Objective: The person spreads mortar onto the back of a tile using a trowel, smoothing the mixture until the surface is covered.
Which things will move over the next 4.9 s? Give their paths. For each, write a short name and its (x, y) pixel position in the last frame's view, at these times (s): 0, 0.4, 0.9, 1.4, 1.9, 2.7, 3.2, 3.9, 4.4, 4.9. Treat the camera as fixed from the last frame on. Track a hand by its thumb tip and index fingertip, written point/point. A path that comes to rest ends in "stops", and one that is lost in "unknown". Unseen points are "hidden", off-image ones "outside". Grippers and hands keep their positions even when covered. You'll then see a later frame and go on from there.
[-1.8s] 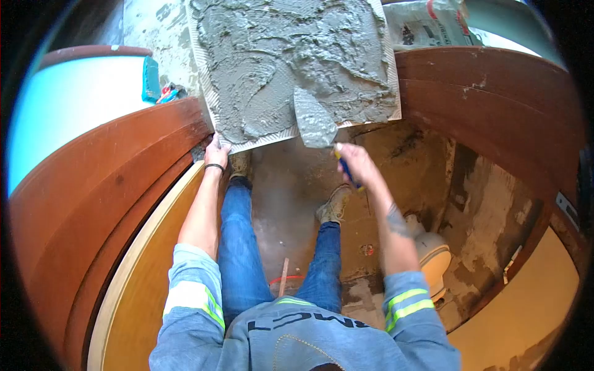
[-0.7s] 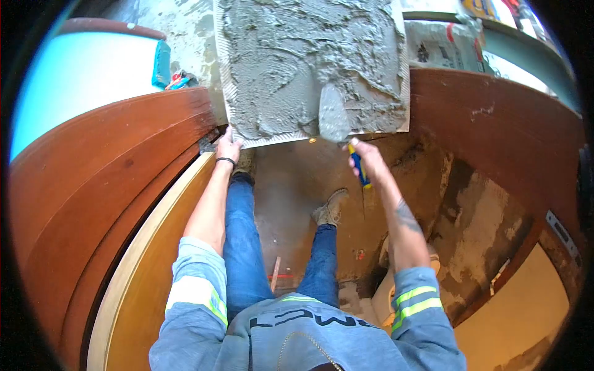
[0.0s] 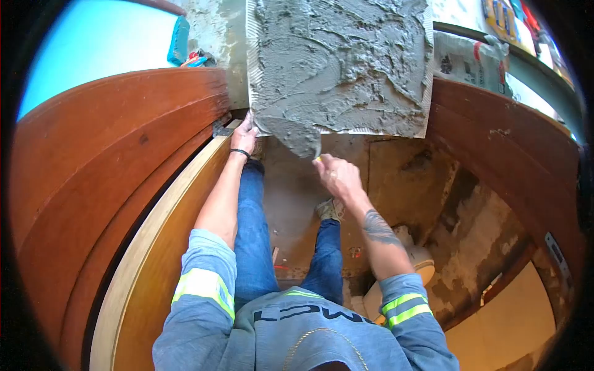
pointed trowel with blue and yellow handle: (304, 145) (381, 137) (417, 126) (425, 156) (392, 101) (318, 112) (313, 103) (296, 117) (295, 146) (287, 155)
left hand: (258, 128)/(254, 109) (256, 126)/(251, 107) (256, 127)/(251, 109) (256, 127)/(253, 109) (255, 127)/(252, 109) (256, 126)/(250, 110) (255, 129)/(250, 113) (254, 126)/(249, 110) (246, 131)/(246, 120) (249, 130)/(250, 124)
right hand: (318, 159)/(327, 162) (386, 156)/(389, 156) (422, 140)/(419, 147) (429, 172)/(421, 179) (405, 115)/(388, 118) (330, 126)/(324, 139) (330, 115)/(341, 116) (313, 121)/(323, 134) (310, 151)/(318, 162) (303, 163)/(309, 174)

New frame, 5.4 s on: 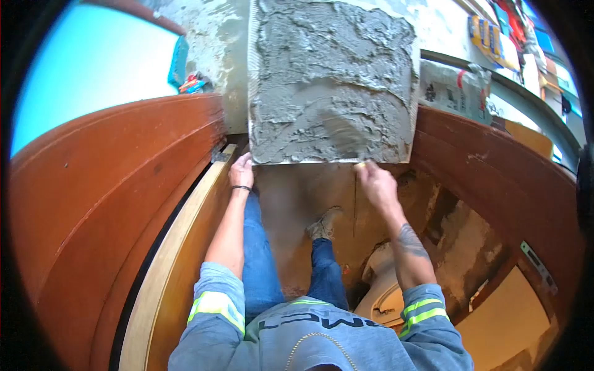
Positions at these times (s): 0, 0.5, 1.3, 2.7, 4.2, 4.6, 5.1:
pointed trowel with blue and yellow handle: (351, 147) (393, 154) (418, 132) (302, 108) (287, 109) (304, 53) (320, 100)
right hand: (357, 164)/(363, 165) (400, 171)/(394, 176) (422, 146)/(420, 151) (319, 117)/(307, 129) (306, 113)/(310, 129) (323, 55)/(335, 59) (338, 106)/(345, 116)

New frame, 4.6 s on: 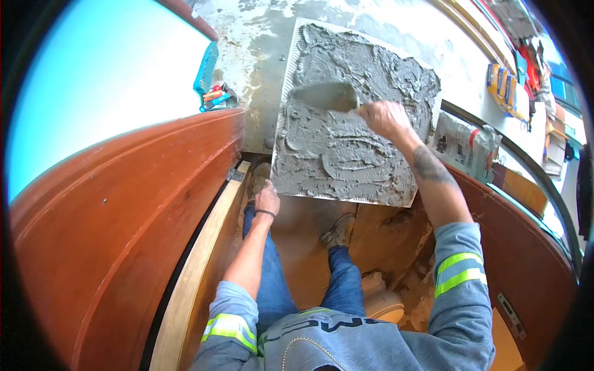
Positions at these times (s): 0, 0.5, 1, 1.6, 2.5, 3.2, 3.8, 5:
pointed trowel with blue and yellow handle: (342, 100) (347, 148) (375, 170) (409, 128) (425, 182) (417, 147) (426, 131) (431, 95)
right hand: (359, 108)/(368, 112) (362, 157)/(366, 166) (388, 181)/(379, 190) (413, 137)/(405, 143) (425, 196)/(415, 202) (421, 156)/(417, 162) (429, 138)/(418, 134) (436, 98)/(425, 96)

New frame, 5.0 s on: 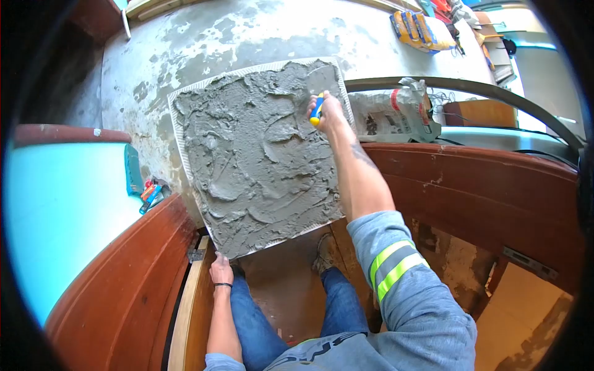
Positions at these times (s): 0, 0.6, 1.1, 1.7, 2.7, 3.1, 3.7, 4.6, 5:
pointed trowel with blue and yellow handle: (319, 89) (302, 141) (276, 117) (240, 131) (234, 146) (208, 168) (228, 215) (223, 198) (219, 198)
left hand: (225, 255)/(219, 249) (225, 256)/(217, 249) (224, 256)/(217, 249) (222, 257)/(216, 250) (223, 257)/(217, 249) (223, 257)/(217, 249) (225, 256)/(218, 248) (222, 262)/(214, 255) (224, 270)/(218, 264)
right hand: (327, 89)/(313, 94) (309, 140)/(294, 150) (283, 116)/(287, 133) (248, 127)/(248, 143) (245, 147)/(237, 163) (216, 172)/(227, 177) (242, 213)/(245, 227) (232, 200)/(235, 213) (229, 198)/(243, 207)

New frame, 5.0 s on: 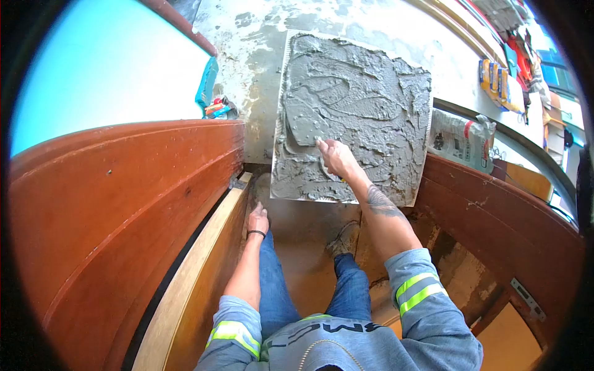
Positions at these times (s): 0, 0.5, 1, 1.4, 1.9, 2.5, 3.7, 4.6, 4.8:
pointed trowel with blue and yellow handle: (309, 134) (335, 147) (370, 181) (324, 192) (324, 193) (364, 224) (410, 232) (426, 140) (419, 139)
left hand: (265, 207)/(259, 199) (268, 204)/(262, 195) (270, 213)/(263, 205) (271, 218)/(263, 209) (255, 216)/(248, 206) (286, 221)/(279, 209) (302, 227)/(296, 216) (276, 212)/(268, 203) (274, 218)/(267, 209)
right hand: (321, 137)/(325, 151) (347, 159)/(356, 162) (378, 196)/(383, 199) (323, 214)/(329, 214) (326, 208)/(328, 213) (367, 240)/(360, 242) (410, 240)/(403, 244) (429, 155)/(429, 161) (421, 140)/(411, 142)

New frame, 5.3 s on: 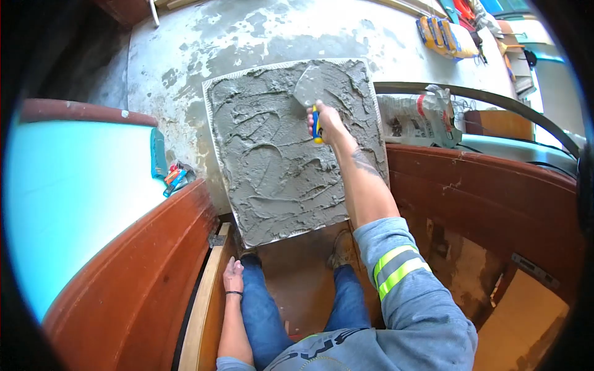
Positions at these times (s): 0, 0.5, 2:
pointed trowel with blue and yellow handle: (310, 97) (307, 100) (300, 117)
right hand: (318, 100)/(310, 112) (318, 100)/(308, 110) (315, 116)/(318, 127)

